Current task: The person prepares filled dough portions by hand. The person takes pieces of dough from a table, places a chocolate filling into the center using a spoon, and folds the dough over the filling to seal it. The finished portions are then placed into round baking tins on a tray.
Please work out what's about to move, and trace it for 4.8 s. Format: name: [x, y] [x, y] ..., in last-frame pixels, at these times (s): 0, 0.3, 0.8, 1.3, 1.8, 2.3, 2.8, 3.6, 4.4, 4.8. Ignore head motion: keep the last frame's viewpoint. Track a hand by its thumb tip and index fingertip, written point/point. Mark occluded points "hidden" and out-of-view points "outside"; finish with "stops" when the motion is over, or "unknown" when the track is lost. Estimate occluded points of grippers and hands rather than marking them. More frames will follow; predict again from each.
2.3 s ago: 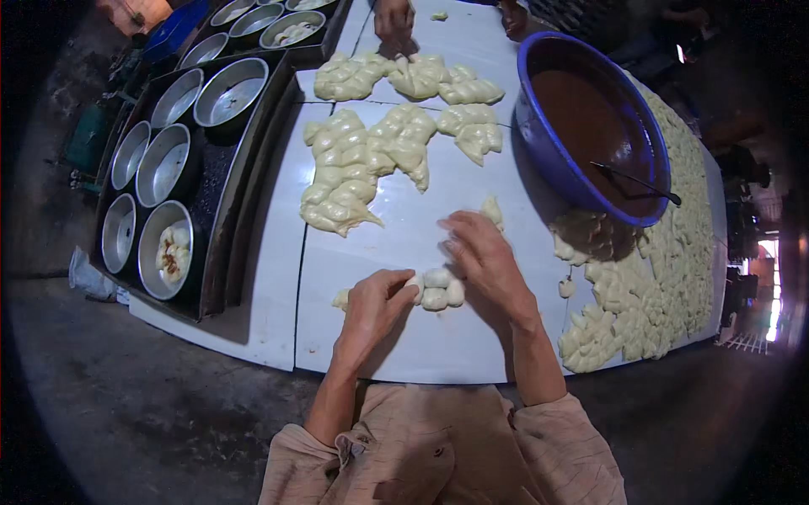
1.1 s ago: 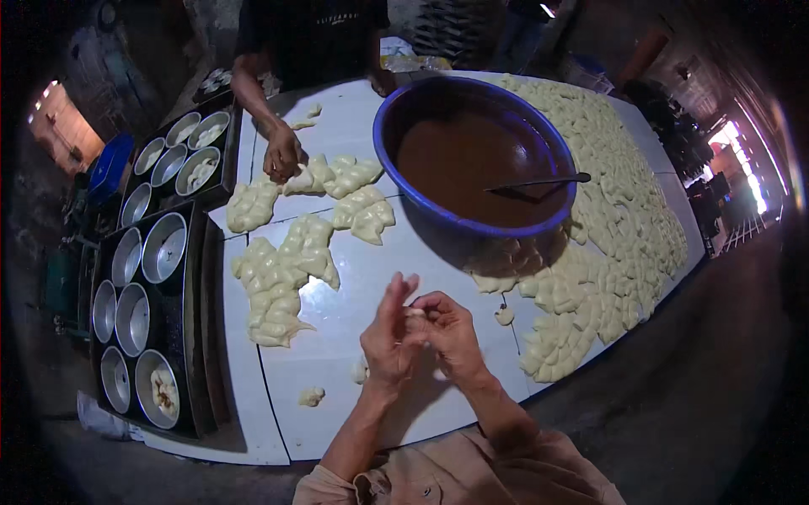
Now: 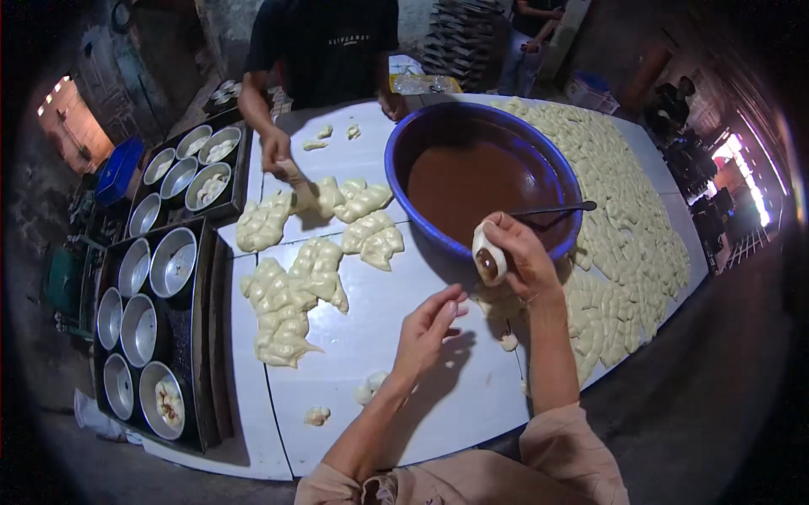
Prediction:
pale dough piece: [488, 256] [436, 310] [412, 328] [399, 352] [408, 371] [386, 419] [373, 411] stops
pale dough piece: hidden hidden hidden hidden hidden hidden hidden [539, 430] [511, 433] [472, 391]
left hand: [454, 302]/[457, 289] [415, 308]/[422, 301] [403, 327]/[406, 317] [391, 329]/[396, 323] [402, 364]/[410, 352] [363, 409]/[350, 393] [360, 411]/[336, 387] [519, 383]/[537, 380] [497, 439]/[494, 423] [459, 399]/[441, 359]
right hand: [488, 221]/[485, 226] [453, 299]/[446, 288] [409, 338]/[407, 330] [409, 366]/[400, 339] [412, 353]/[419, 348] [398, 419]/[404, 406] [430, 410]/[434, 402] [542, 434]/[546, 429] [527, 435]/[513, 419] [477, 393]/[477, 374]

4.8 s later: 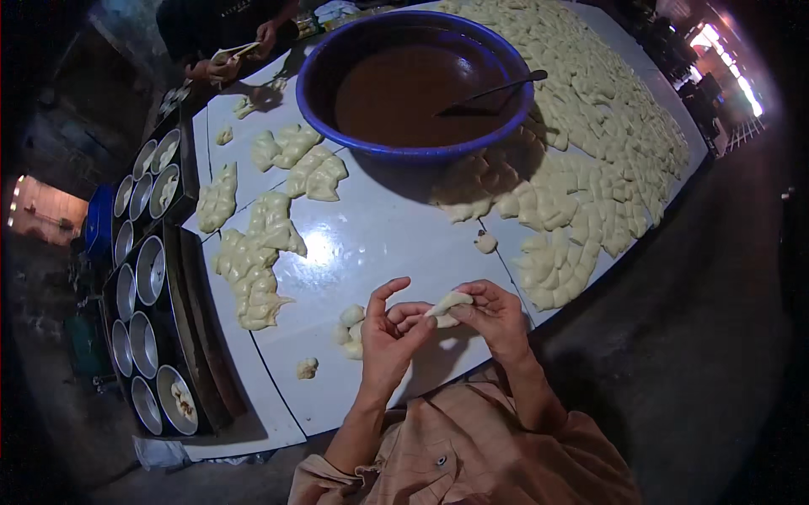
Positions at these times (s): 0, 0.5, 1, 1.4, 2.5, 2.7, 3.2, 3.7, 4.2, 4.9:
pale dough piece: [447, 307] [434, 278] [429, 136] [429, 142] [375, 255] [359, 263] [362, 275] [379, 289] [382, 305] [382, 337]
left hand: [433, 319]/[404, 278] [410, 295]/[383, 227] [435, 249]/[409, 213] [399, 260]/[396, 244] [351, 265]/[358, 257] [352, 269]/[348, 253] [349, 264]/[355, 259] [374, 290]/[377, 276] [378, 305]/[380, 299] [373, 351]/[330, 326]
right hand: [455, 309]/[452, 286] [431, 282]/[434, 263] [429, 117]/[428, 119] [420, 144]/[421, 142] [387, 271]/[371, 233] [368, 279]/[359, 252] [368, 294]/[357, 273] [377, 269]/[383, 264] [371, 280]/[383, 288] [381, 333]/[393, 305]

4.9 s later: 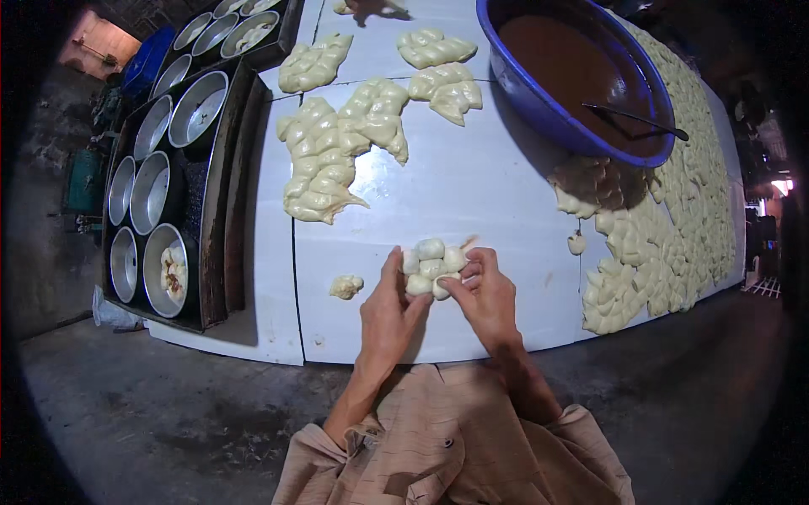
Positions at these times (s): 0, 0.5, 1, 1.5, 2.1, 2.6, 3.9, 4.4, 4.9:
cluster of filled dough balls: [432, 268] [427, 264] [142, 235] [156, 195] [149, 196] [141, 195] hidden hidden hidden
left hand: [430, 296]/[394, 249] [438, 283]/[423, 237] [200, 241]/[167, 200] [180, 207]/[172, 182] [167, 203]/[156, 185] [177, 208]/[184, 190] [233, 193]/[238, 159] [606, 276]/[610, 268] [609, 270]/[605, 260]
right hand: [444, 280]/[468, 257] [449, 267]/[447, 240] [201, 212]/[198, 180] [184, 171]/[190, 168] [255, 147]/[260, 132] [541, 258]/[533, 263] [575, 321]/[575, 318] [615, 302]/[622, 297] [619, 289]/[625, 288]

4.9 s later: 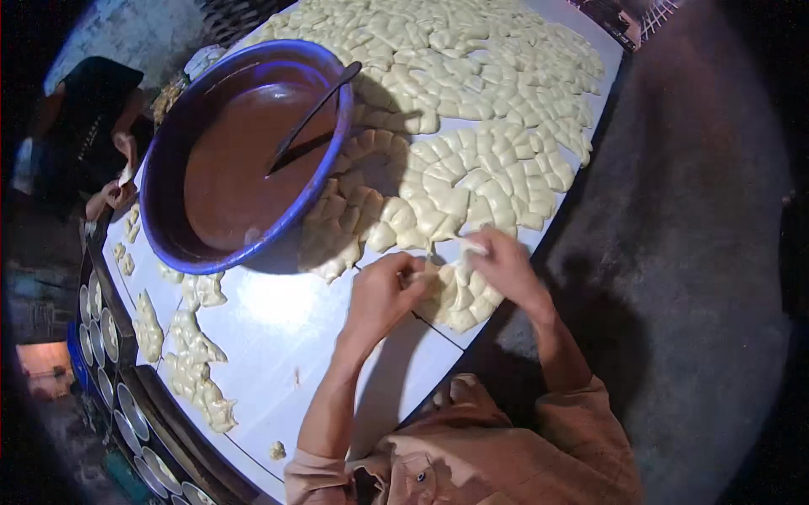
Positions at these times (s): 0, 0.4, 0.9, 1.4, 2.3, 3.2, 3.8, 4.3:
pale dough piece: [473, 246] [497, 248] [507, 260] [497, 246] [386, 304] [327, 335] [318, 335] [305, 346]
left hand: [420, 277]/[414, 267] [395, 304]/[379, 277] [487, 271]/[484, 259] [478, 274]/[476, 256] [369, 320]/[370, 301] [313, 346]/[306, 332] [326, 360]/[301, 324] [320, 359]/[265, 311]
right hand: [471, 256]/[477, 247] [490, 258]/[495, 241] [503, 268]/[503, 242] [493, 255]/[490, 234] [391, 312]/[379, 291] [319, 348]/[318, 342] [323, 333]/[312, 317] [303, 353]/[298, 333]

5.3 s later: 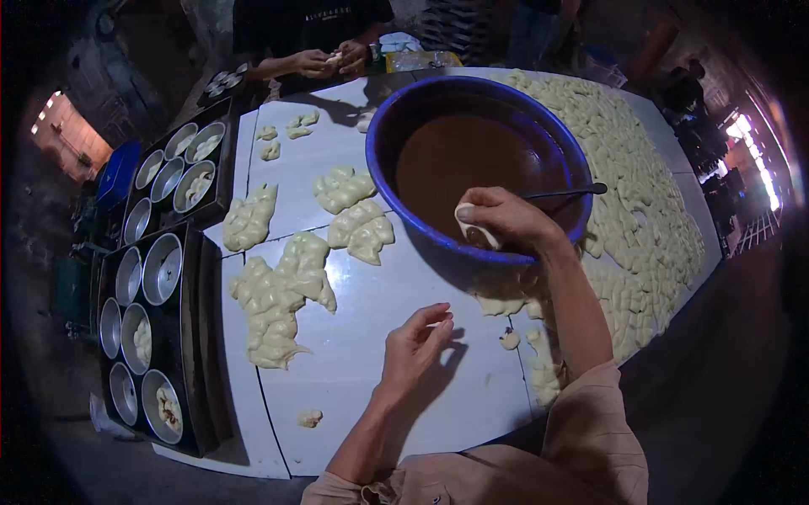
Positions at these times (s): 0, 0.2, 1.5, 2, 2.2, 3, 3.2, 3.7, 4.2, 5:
pale dough piece: [474, 223] [469, 246] [379, 364] [382, 399] [391, 391] stops
pale dough piece: [417, 344] [417, 344] [417, 344] [417, 344] [417, 344] [385, 376] [361, 390] [380, 379] [382, 363] [477, 206]
left hand: [449, 321]/[444, 304] [446, 298]/[455, 283] [369, 357]/[376, 344] [377, 382]/[381, 378] [392, 400]/[388, 383] [374, 381]/[376, 375] [367, 392]/[362, 388] [339, 425]/[294, 392] [353, 373]/[355, 356] [408, 329]/[401, 307]
right hand: [460, 211]/[462, 219] [458, 212]/[456, 219] [378, 354]/[382, 343] [387, 401]/[389, 388] [407, 370]/[410, 358] [384, 377]/[385, 371] [367, 399]/[369, 388] [372, 395]/[363, 374] [379, 371]/[378, 357] [474, 211]/[475, 207]

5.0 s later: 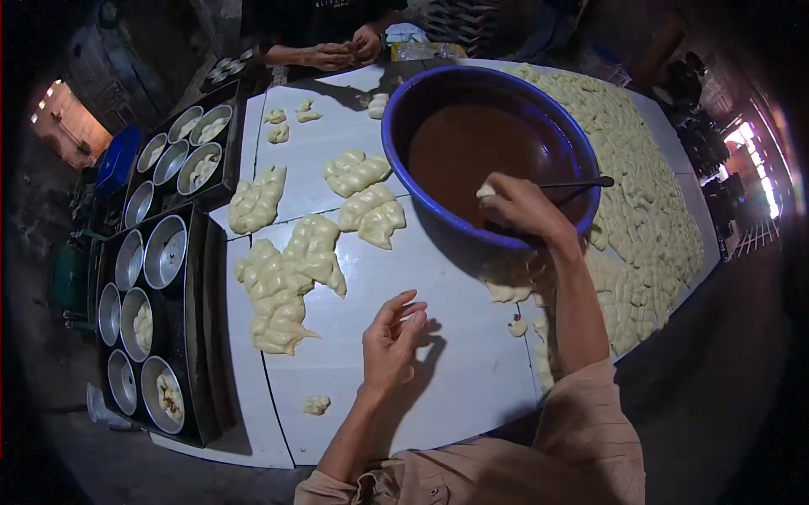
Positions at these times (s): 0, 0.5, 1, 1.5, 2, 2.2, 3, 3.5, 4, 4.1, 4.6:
pale dough piece: [487, 194] [484, 230] [403, 317] [394, 335] [404, 356] [406, 353] [399, 357] stops
left hand: [420, 314]/[411, 293] [435, 292]/[442, 277] [379, 324]/[385, 315] [382, 317]/[384, 308] [398, 352]/[405, 336] [399, 351]/[401, 337] [279, 341]/[270, 334] [284, 358]/[258, 340] [272, 350]/[258, 339] [284, 333]/[272, 320] [364, 241]/[359, 226]
right hand: [485, 199]/[485, 195] [480, 199]/[476, 204] [406, 339]/[401, 303] [399, 341]/[389, 327] [400, 342]/[409, 335] [400, 341]/[406, 330] [355, 297]/[359, 287] [309, 340]/[313, 331] [380, 255]/[390, 255] [388, 238]/[401, 234] [391, 238]/[397, 231]

